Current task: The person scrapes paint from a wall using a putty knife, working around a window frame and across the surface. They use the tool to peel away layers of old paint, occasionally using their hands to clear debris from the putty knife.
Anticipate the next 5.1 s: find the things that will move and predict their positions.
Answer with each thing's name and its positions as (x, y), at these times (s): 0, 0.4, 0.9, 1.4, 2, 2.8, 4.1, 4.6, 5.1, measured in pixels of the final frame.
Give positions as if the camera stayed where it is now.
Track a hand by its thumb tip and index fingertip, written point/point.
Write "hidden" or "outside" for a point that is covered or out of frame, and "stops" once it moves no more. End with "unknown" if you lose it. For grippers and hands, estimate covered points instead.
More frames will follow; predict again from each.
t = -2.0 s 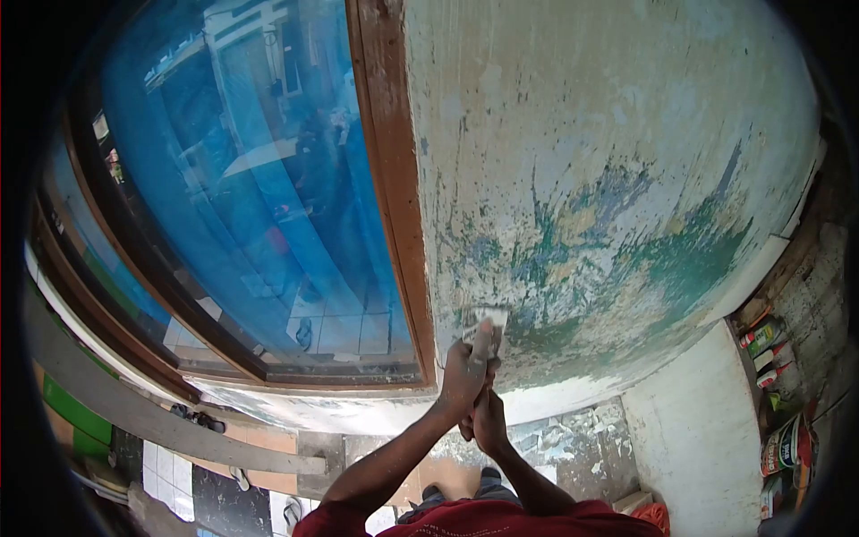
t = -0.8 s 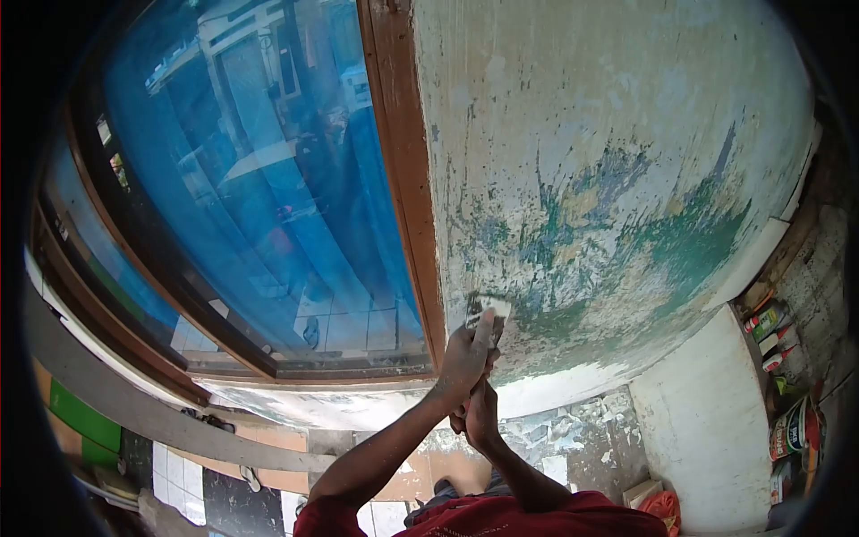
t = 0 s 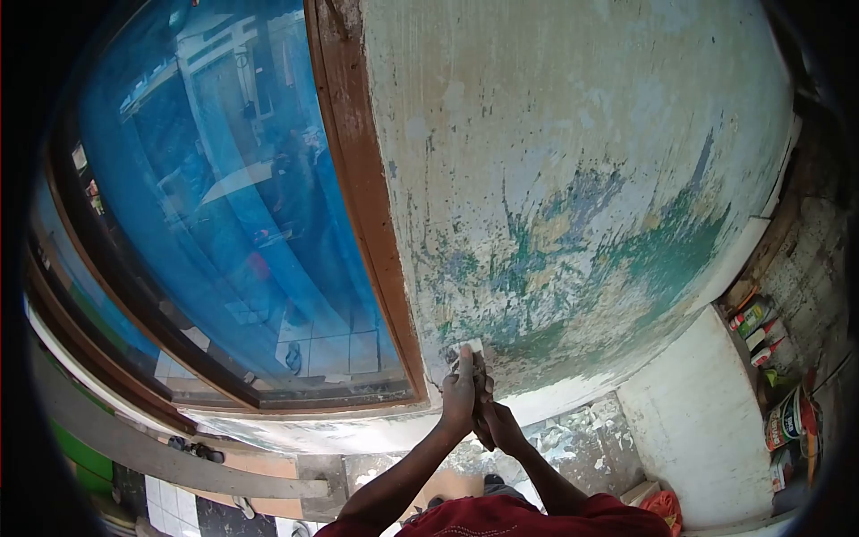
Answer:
putty knife: (476, 381) (483, 402) (491, 400) (499, 391) (492, 389) (506, 392) (496, 392) (485, 393) (480, 391)
left hand: (467, 349)/(486, 371) (466, 375)/(491, 394) (465, 380)/(486, 390) (471, 382)/(493, 385) (465, 380)/(483, 379) (479, 385)/(502, 388) (473, 378)/(492, 386) (463, 378)/(482, 386) (458, 373)/(478, 381)
right hand: (484, 400)/(482, 423) (494, 417)/(494, 437) (495, 418)/(492, 414) (507, 408)/(503, 402) (509, 405)/(515, 417) (522, 415)/(522, 422) (506, 413)/(500, 415) (494, 414)/(489, 416) (488, 412)/(479, 414)

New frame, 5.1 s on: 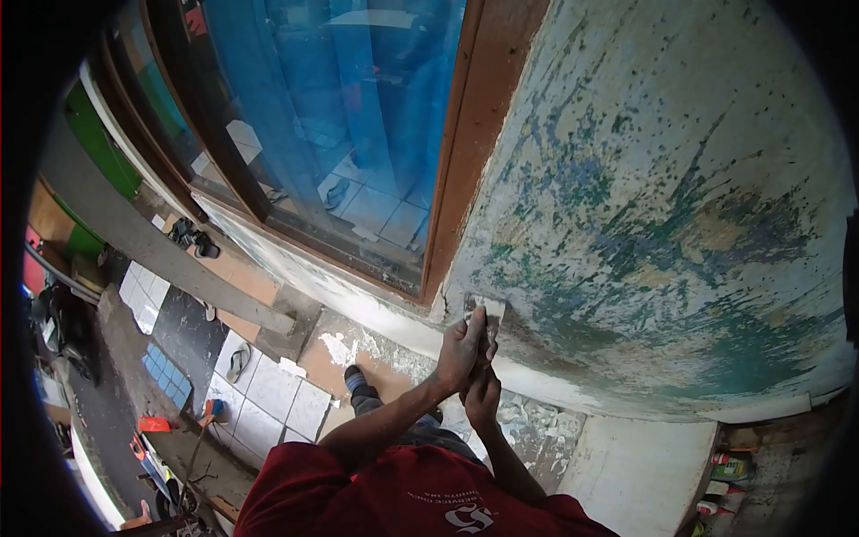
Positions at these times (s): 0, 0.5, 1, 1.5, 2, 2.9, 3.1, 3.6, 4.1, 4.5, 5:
putty knife: (486, 342) (481, 343) (475, 336) (471, 339) (467, 341) (469, 334) (467, 340) stops
left hand: (478, 309)/(493, 333) (479, 311)/(490, 336) (476, 303)/(484, 330) (469, 306)/(480, 331) (466, 310)/(474, 335) (474, 301)/(480, 327) (472, 314)/(478, 337) (468, 315)/(473, 339) (466, 314)/(469, 338) (471, 309)/(479, 331) (473, 313)/(478, 338)
right hand: (478, 368)/(467, 362) (471, 368)/(466, 354) (464, 361)/(451, 356) (460, 360)/(446, 360) (458, 363)/(443, 367) (447, 367)/(447, 358) (454, 363)/(437, 363) (452, 365)/(439, 363) (457, 365)/(440, 359) (456, 361)/(448, 349) (452, 366)/(447, 358)

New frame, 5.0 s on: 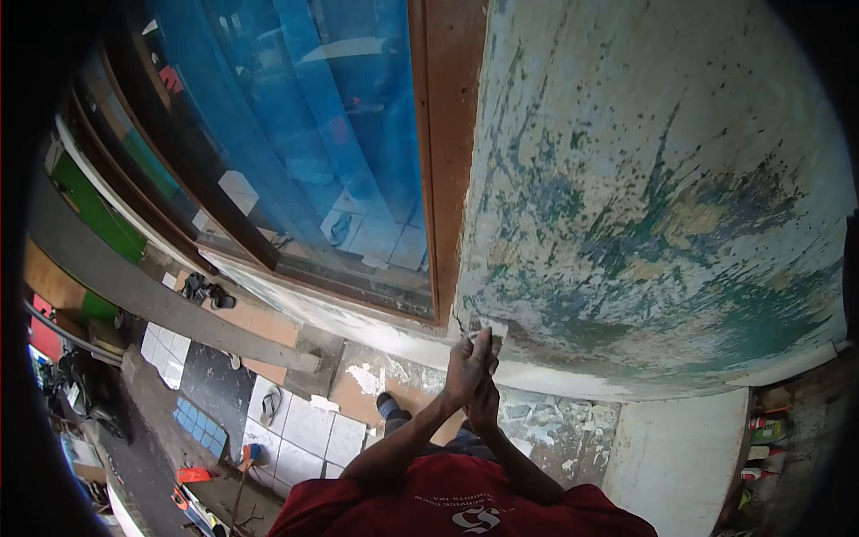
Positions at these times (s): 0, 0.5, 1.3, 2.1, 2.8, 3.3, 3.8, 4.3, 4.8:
putty knife: (487, 358) (485, 355) (482, 366) (519, 356) (510, 333) (494, 336) (507, 342) (495, 347) (492, 341)
left hand: (485, 329)/(494, 352) (483, 328)/(491, 352) (475, 338)/(485, 360) (480, 320)/(499, 327) (472, 309)/(539, 323) (470, 316)/(524, 325) (486, 323)/(530, 335) (483, 325)/(517, 334) (474, 324)/(514, 329)
right hand: (475, 381)/(469, 374) (463, 388)/(472, 372) (484, 386)/(470, 403) (531, 388)/(540, 371) (511, 329)/(531, 347) (481, 342)/(501, 353) (490, 359)/(507, 369) (470, 354)/(488, 370) (483, 369)/(501, 379)

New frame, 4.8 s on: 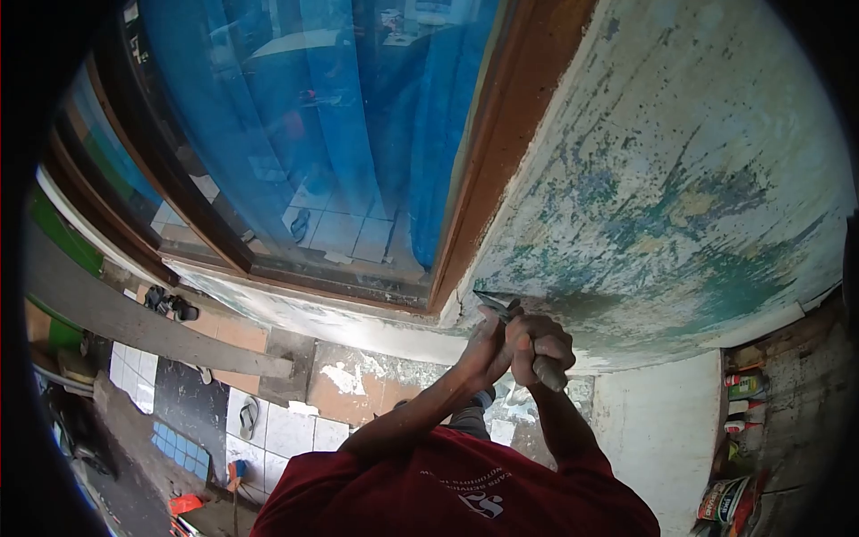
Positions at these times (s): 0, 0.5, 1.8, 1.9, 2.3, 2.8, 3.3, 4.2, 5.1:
putty knife: (515, 318) (504, 320) (485, 352) (478, 349) (486, 336) (491, 327) (501, 322) (497, 326) (504, 323)
left hand: (490, 305)/(524, 307) (486, 303)/(524, 307) (471, 331)/(472, 327) (469, 324)/(467, 322) (487, 308)/(502, 330) (494, 293)/(510, 315) (503, 286)/(520, 316) (502, 294)/(514, 323) (510, 286)/(523, 314)
right hand: (526, 342)/(539, 350) (509, 313)/(523, 327) (505, 394)/(507, 371) (497, 396)/(496, 375) (472, 359)/(465, 364) (472, 348)/(466, 345) (475, 345)/(471, 337) (479, 351)/(470, 347) (488, 345)/(478, 340)

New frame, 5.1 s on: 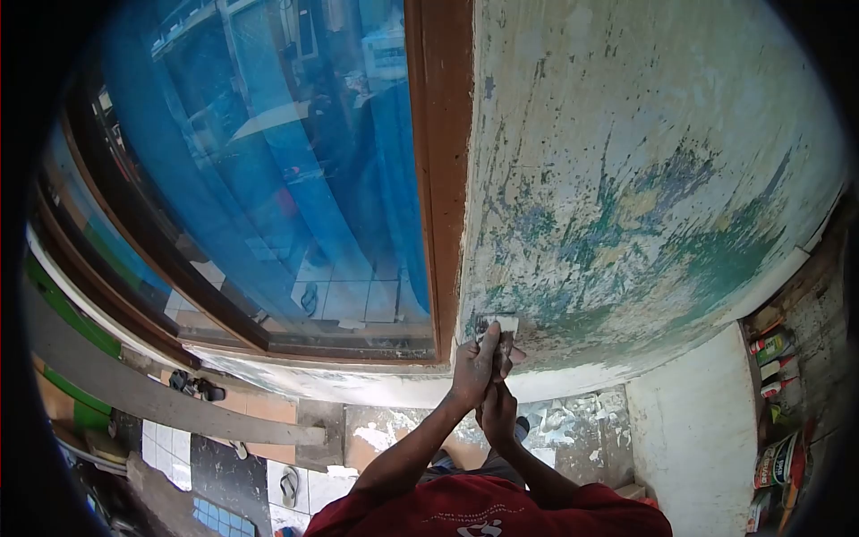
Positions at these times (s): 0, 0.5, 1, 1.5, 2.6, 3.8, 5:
putty knife: (499, 357) (502, 357) (502, 346) (500, 341) (516, 322) (535, 321) (522, 350)
left hand: (494, 324)/(513, 346) (492, 324)/(514, 348) (496, 316)/(515, 335) (495, 310)/(512, 336) (512, 285)/(535, 321) (533, 287)/(553, 313) (522, 318)/(536, 340)
right hand: (491, 380)/(482, 377) (489, 389)/(488, 379) (490, 377)/(485, 368) (485, 378)/(481, 372) (497, 364)/(483, 367) (518, 358)/(504, 366) (497, 382)/(496, 379)

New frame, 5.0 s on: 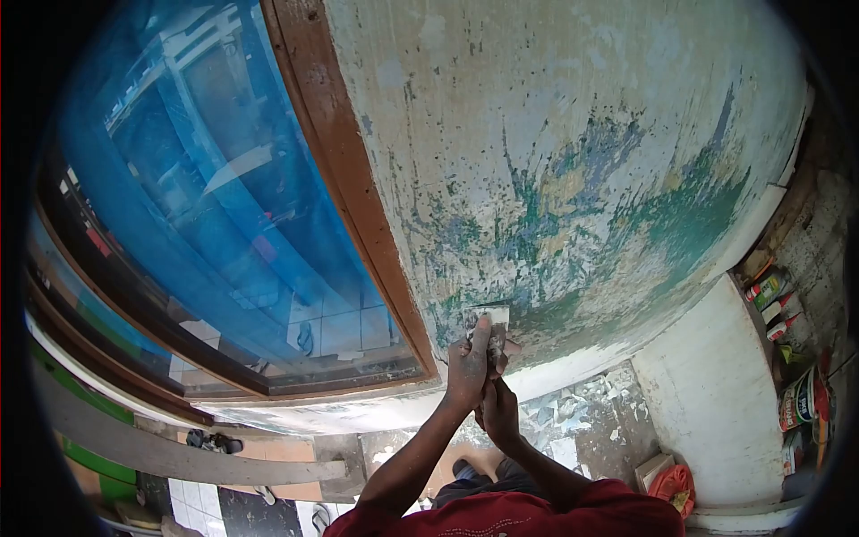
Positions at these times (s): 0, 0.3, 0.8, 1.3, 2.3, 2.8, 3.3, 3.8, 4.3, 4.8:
putty knife: (494, 352) (496, 336) (495, 391) (517, 346) (532, 322) (541, 368) (553, 393) (554, 402) (552, 409) (556, 396)
left hand: (484, 322)/(503, 340) (483, 301)/(512, 323) (479, 369)/(503, 379) (487, 320)/(527, 339) (524, 286)/(547, 307) (513, 323)/(535, 328) (514, 363)/(528, 364) (517, 374)/(526, 373) (510, 376)/(530, 376) (531, 392)/(541, 364)
right hand: (479, 387)/(478, 384) (486, 378)/(484, 375) (504, 411)/(502, 432) (531, 380)/(532, 399) (542, 349)/(524, 373) (553, 388)/(527, 400) (558, 412)/(539, 417) (546, 420)/(536, 410) (544, 414)/(556, 395) (550, 404)/(561, 387)

